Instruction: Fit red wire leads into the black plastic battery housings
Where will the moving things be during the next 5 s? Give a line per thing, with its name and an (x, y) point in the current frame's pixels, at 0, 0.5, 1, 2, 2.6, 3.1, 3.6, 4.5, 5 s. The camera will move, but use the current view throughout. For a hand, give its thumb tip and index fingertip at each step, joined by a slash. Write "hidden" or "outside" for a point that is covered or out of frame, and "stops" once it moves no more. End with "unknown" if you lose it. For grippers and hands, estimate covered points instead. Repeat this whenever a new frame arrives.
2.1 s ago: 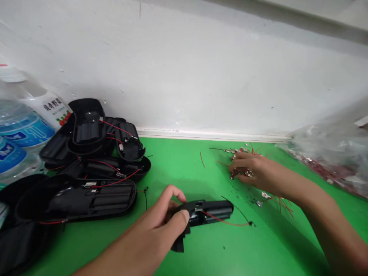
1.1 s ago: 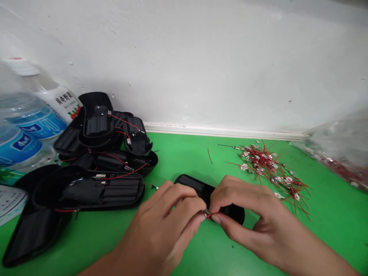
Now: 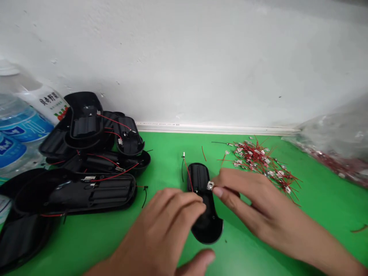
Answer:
black plastic battery housing: (204, 202) (196, 194) (193, 192) (194, 198) (194, 205) (194, 201) (195, 204) (197, 207) (197, 203)
red wire lead with metal contact: (213, 185) (211, 186) (208, 188) (212, 196) hidden hidden hidden hidden (217, 199)
left hand: (202, 236)/(205, 214) (187, 219)/(187, 206) (179, 205)/(191, 199) (193, 214)/(192, 181) (195, 218)/(194, 185) (196, 222)/(191, 183) (191, 215)/(193, 188) (197, 222)/(196, 192) (195, 218)/(193, 188)
right hand: (213, 193)/(219, 208) (209, 184)/(212, 196) (209, 188)/(214, 203) (218, 197)/(213, 205) (230, 200)/(219, 212) (229, 203)/(220, 216) (232, 202)/(215, 216) (232, 204)/(220, 215) (218, 200)/(210, 202)

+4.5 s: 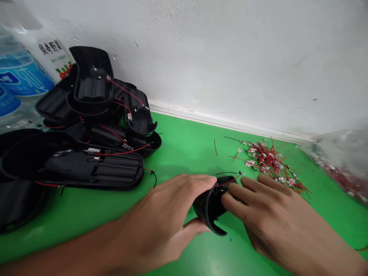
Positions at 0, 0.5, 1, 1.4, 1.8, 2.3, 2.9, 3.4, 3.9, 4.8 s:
black plastic battery housing: (213, 202) (212, 198) (211, 198) (211, 194) (204, 183) (202, 179) (204, 177) (233, 235) (234, 232) (234, 232)
black plastic battery housing: (139, 113) (139, 113) (139, 113) (139, 113) (139, 113) (139, 113) (139, 113) (139, 113) (139, 113) (217, 185)
red wire lead with metal contact: hidden (230, 197) (231, 190) (231, 184) (232, 179) (222, 183) (201, 184) (215, 238) (214, 223) (214, 223)
left hand: (211, 218)/(216, 186) (207, 212)/(211, 180) (206, 215)/(210, 181) (206, 215)/(209, 178) (197, 200)/(199, 174) (197, 195)/(197, 170) (193, 194)/(195, 170) (207, 197)/(201, 160) (118, 135)/(136, 137) (151, 189)/(194, 206)
right hand: (247, 204)/(231, 213) (234, 197)/(225, 198) (237, 202)/(221, 197) (234, 196)/(220, 194) (223, 185)/(216, 186) (220, 194)/(209, 179) (217, 204)/(209, 182) (245, 152)/(236, 149) (245, 153)/(244, 158) (263, 160)/(264, 168)

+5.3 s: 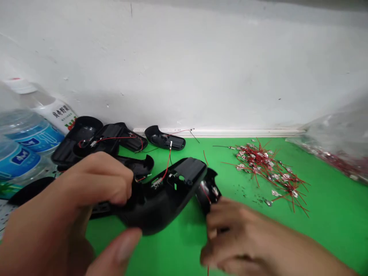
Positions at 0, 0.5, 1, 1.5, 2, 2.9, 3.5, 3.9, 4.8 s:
black plastic battery housing: (209, 195) (218, 159) stops
black plastic battery housing: (199, 214) (201, 235) (195, 236) (196, 238) (197, 235) (195, 226) (185, 225) (184, 224) (195, 229)
red wire lead with metal contact: (208, 261) (234, 163) (229, 213) (228, 232) (231, 220) (227, 222) (227, 225) (228, 231) hidden
right hand: (206, 263)/(210, 265) (240, 167)/(238, 171) (213, 220)/(209, 237) (199, 236)/(212, 256) (213, 219)/(219, 244) (208, 220)/(215, 246) (209, 219)/(214, 246) (217, 228)/(218, 255) (212, 235)/(215, 254)

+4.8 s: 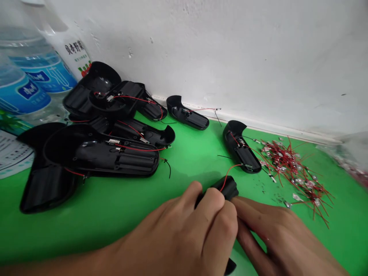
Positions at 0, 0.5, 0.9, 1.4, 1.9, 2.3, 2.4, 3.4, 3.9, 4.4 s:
black plastic battery housing: (220, 213) (222, 213) (216, 204) (216, 211) (218, 214) (217, 213) (217, 213) (216, 205) (214, 200) (215, 206)
red wire lead with metal contact: hidden hidden (234, 198) (236, 205) (235, 210) (236, 209) (236, 209) (231, 201) (219, 206) (208, 208)
left hand: (234, 225)/(225, 191) (222, 221)/(217, 188) (202, 219)/(217, 193) (203, 226)/(216, 202) (211, 234)/(216, 203) (215, 235)/(216, 201) (214, 234)/(215, 202) (203, 230)/(213, 193) (214, 218)/(210, 179) (200, 221)/(212, 192)
right hand: (231, 222)/(232, 240) (231, 224)/(231, 240) (231, 205)/(229, 208) (234, 205)/(232, 214) (233, 208)/(226, 218) (232, 207)/(224, 216) (232, 206)/(224, 216) (231, 200)/(226, 206) (231, 213)/(215, 202) unknown

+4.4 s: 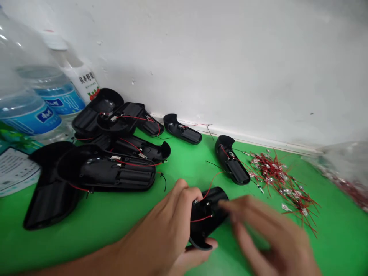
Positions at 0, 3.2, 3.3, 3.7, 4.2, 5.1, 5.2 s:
black plastic battery housing: (182, 130) (182, 130) (182, 130) (191, 140) (215, 211) (210, 218) (210, 219)
left hand: (195, 233)/(203, 203) (209, 262)/(212, 257) (204, 262)/(204, 268) (198, 230)/(204, 223) (198, 223)/(196, 222) (202, 237)/(200, 230) (203, 245)/(202, 237)

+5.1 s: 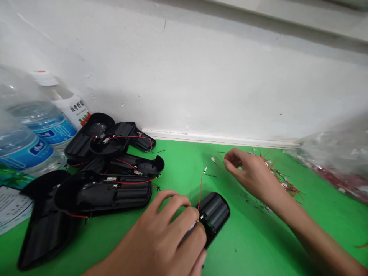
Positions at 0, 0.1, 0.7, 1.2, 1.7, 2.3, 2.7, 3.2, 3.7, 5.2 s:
black plastic battery housing: (204, 224) (205, 225) (204, 229) (202, 234) (202, 234) (202, 230) (198, 220) (197, 224) (195, 223) hidden
red wire lead with metal contact: (217, 164) (217, 164) (217, 166) (218, 174) (203, 215) (211, 212) (211, 216) (211, 213) (207, 215) hidden
left hand: (201, 244)/(199, 238) (203, 252)/(202, 244) (199, 249)/(195, 250) (200, 238)/(201, 221) (186, 206)/(194, 218) (189, 247)/(189, 214) (181, 231)/(192, 194) (195, 244)/(197, 204) (205, 247)/(194, 201) unknown
right hand: (223, 161)/(224, 165) (222, 156)/(219, 153) (223, 174)/(226, 174) (225, 185)/(228, 189) (219, 227)/(217, 229) (214, 214)/(226, 233) (215, 219)/(225, 235) (215, 218)/(217, 236) (230, 226)/(215, 235) (221, 228)/(229, 237)

